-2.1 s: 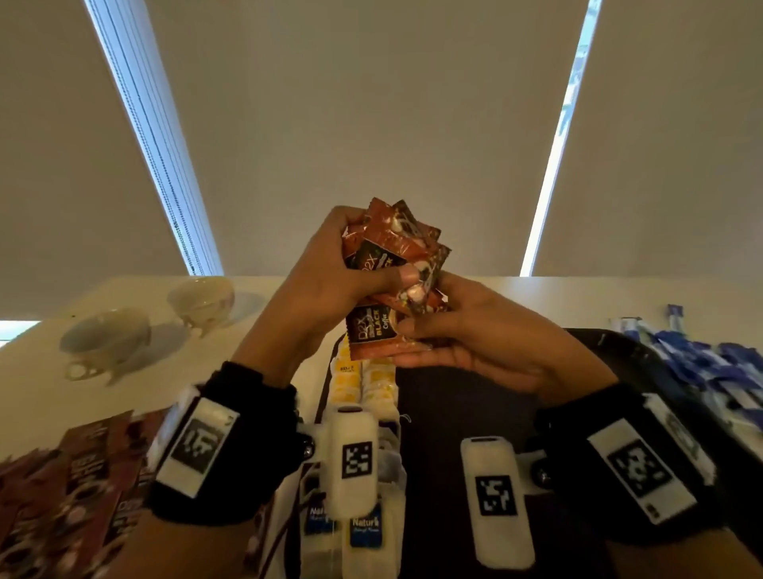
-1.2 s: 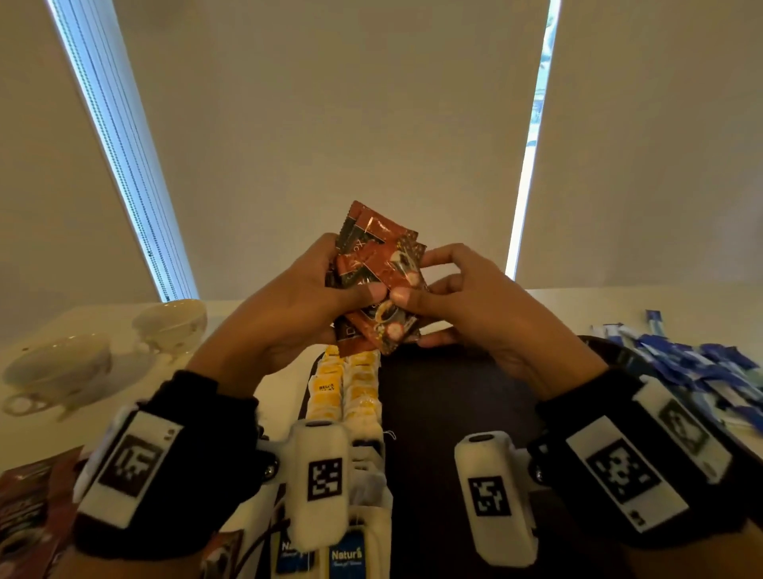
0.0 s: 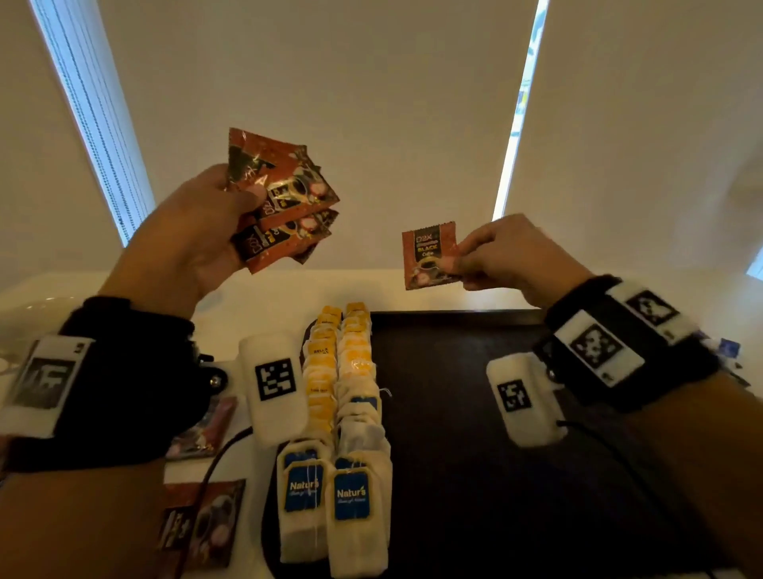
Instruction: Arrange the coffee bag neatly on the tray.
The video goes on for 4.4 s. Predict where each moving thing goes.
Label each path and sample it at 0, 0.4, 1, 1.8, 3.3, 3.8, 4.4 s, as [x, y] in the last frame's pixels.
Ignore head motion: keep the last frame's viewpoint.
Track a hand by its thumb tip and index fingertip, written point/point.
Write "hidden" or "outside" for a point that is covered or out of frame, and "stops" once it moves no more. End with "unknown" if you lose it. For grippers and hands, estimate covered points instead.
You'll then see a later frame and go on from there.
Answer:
bunch of red coffee sachets: [280, 199] [294, 207] [299, 214] [331, 246] [315, 222] [318, 223] [334, 238]
red coffee sachet: [430, 255] [398, 313] [388, 315] [373, 309] stops
red coffee sachet: hidden hidden hidden [347, 257] [408, 316] [393, 323] [379, 317]
left hand: [263, 189]/[275, 167] [280, 197]/[292, 177] [286, 202]/[297, 185] [334, 232]/[341, 214] [315, 212]/[314, 187] [318, 214]/[315, 188] [339, 229]/[335, 203]
right hand: [437, 262]/[447, 261] [432, 320]/[426, 320] [413, 315]/[414, 316] [353, 253]/[368, 225] [434, 322]/[435, 323] [415, 329]/[415, 331] [381, 220]/[391, 225]

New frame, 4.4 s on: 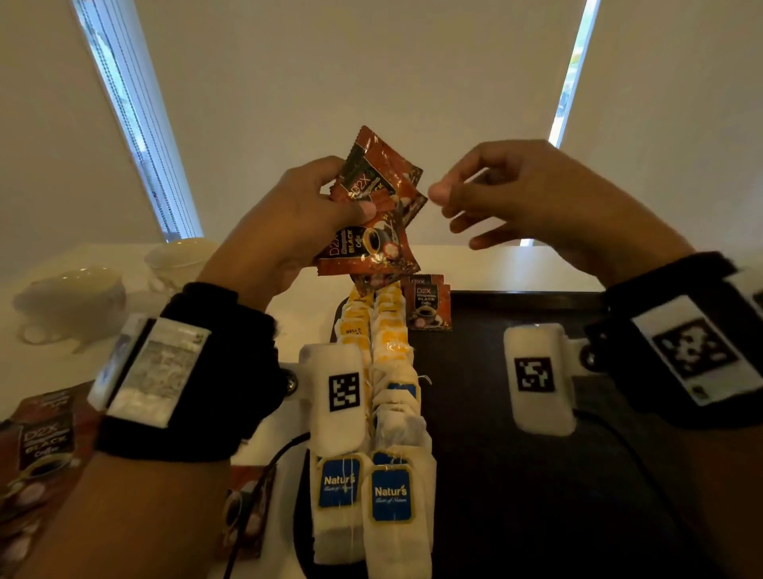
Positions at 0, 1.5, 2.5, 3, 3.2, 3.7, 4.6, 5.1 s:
bunch of red coffee sachets: [372, 209] [329, 158] [337, 159] [344, 163] [345, 166] [389, 193] [359, 184] [358, 181]
red coffee sachet: [367, 245] [464, 296] [422, 325] [429, 313] stops
red coffee sachet: hidden [357, 195] [349, 200] [356, 205] [358, 206] [395, 240] [463, 345] [432, 334]
left hand: [378, 198]/[374, 169] [336, 167]/[318, 121] [344, 168]/[324, 124] [349, 171]/[330, 129] [351, 173]/[335, 133] [395, 217]/[387, 169] [350, 174]/[349, 146] [349, 169]/[345, 141]
right hand: [429, 186]/[438, 193] [480, 298]/[478, 292] [454, 326]/[461, 327] [444, 308]/[452, 307] [448, 291]/[452, 294] [407, 250]/[419, 235] [480, 341]/[485, 338] [455, 337]/[456, 336]

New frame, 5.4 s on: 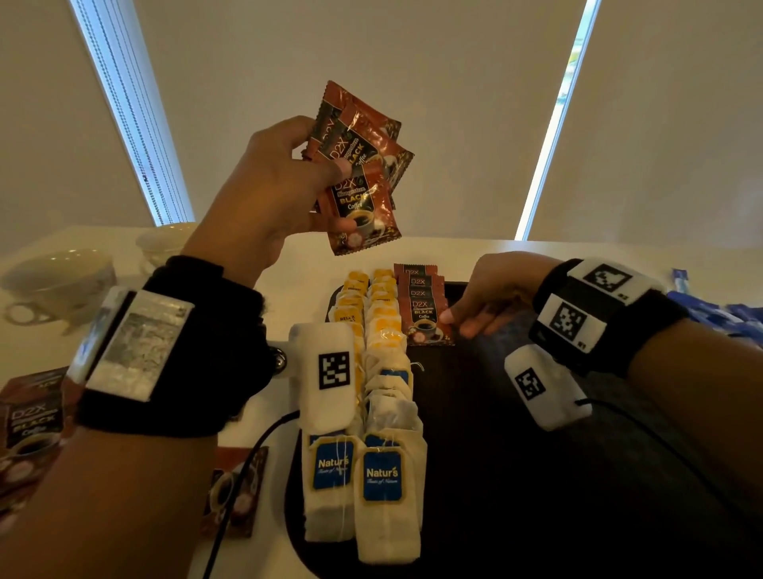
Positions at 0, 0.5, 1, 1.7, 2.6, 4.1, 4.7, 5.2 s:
bunch of red coffee sachets: [359, 167] [387, 183] [367, 156] [367, 144] [376, 151] [392, 187] [359, 170] [368, 182]
red coffee sachet: [360, 210] [382, 227] [424, 250] [431, 336] [429, 324] [422, 309] stops
red coffee sachet: hidden hidden [378, 159] [371, 151] [380, 158] [409, 227] [444, 309] [436, 342]
red coffee sachet: hidden hidden hidden hidden hidden hidden [367, 155] [376, 168]
left hand: [352, 155]/[344, 126] [384, 181]/[384, 156] [355, 156]/[358, 131] [356, 142]/[352, 115] [365, 149]/[365, 126] [403, 187]/[402, 170] [348, 141]/[353, 142] [361, 154]/[366, 154]
right hand: [443, 321]/[455, 319] [378, 237]/[408, 224] [452, 252]/[455, 251] [455, 340]/[456, 338] [455, 328]/[458, 326] [406, 213]/[424, 208] [461, 304]/[465, 299] [454, 329]/[456, 327]

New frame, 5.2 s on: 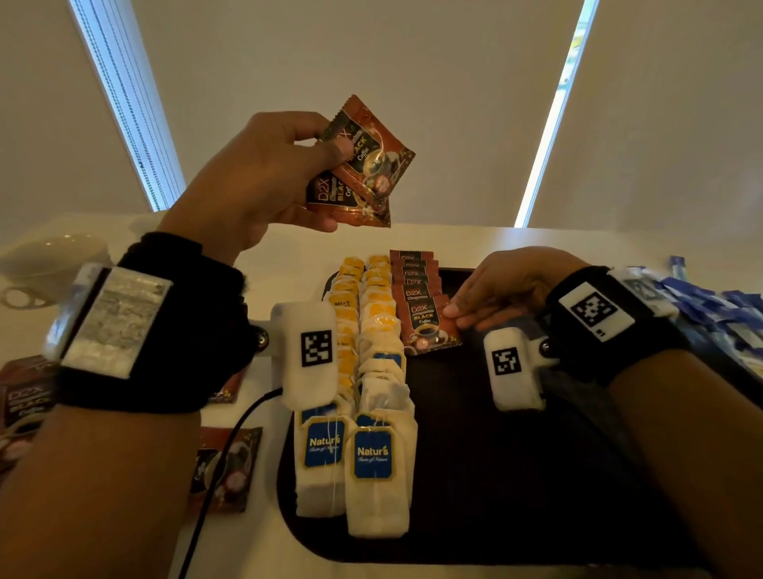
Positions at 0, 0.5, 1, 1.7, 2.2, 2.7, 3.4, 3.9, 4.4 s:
bunch of red coffee sachets: [360, 164] [365, 168] [379, 194] hidden hidden hidden hidden hidden hidden
red coffee sachet: [429, 325] [422, 323] [416, 313] stops
red coffee sachet: [368, 149] [372, 154] [402, 180] [429, 215] [463, 287] [424, 354] [420, 342] [420, 337] [413, 331]
red coffee sachet: [347, 198] [352, 203] [364, 220] [363, 204] [356, 180] [355, 156] [368, 165] [369, 170] [372, 172]
left hand: [352, 134]/[358, 134] [359, 138]/[362, 138] [385, 162]/[390, 167] [398, 203]/[400, 184] [363, 164]/[362, 134] [361, 133]/[360, 103] [372, 145]/[370, 115] [375, 152]/[372, 122] [377, 153]/[375, 123]
right hand: [448, 313]/[450, 312] [438, 317]/[442, 311] [429, 175]/[440, 180] [428, 203]/[435, 205] [477, 280]/[484, 282] [457, 341]/[461, 344] [445, 333]/[452, 335] [447, 330]/[453, 333] [450, 298]/[458, 306]

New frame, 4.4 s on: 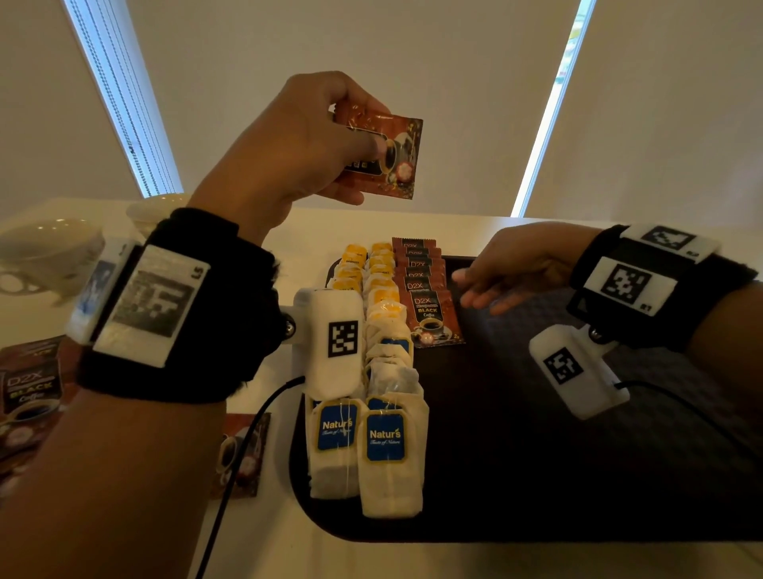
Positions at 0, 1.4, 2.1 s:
red coffee sachet: [381, 154] [409, 244] [438, 338]
left hand: [387, 133]/[385, 103] [408, 246]/[423, 190] [400, 167]/[388, 137]
right hand: [455, 285]/[462, 293] [428, 223]/[424, 220] [457, 331]/[465, 326]

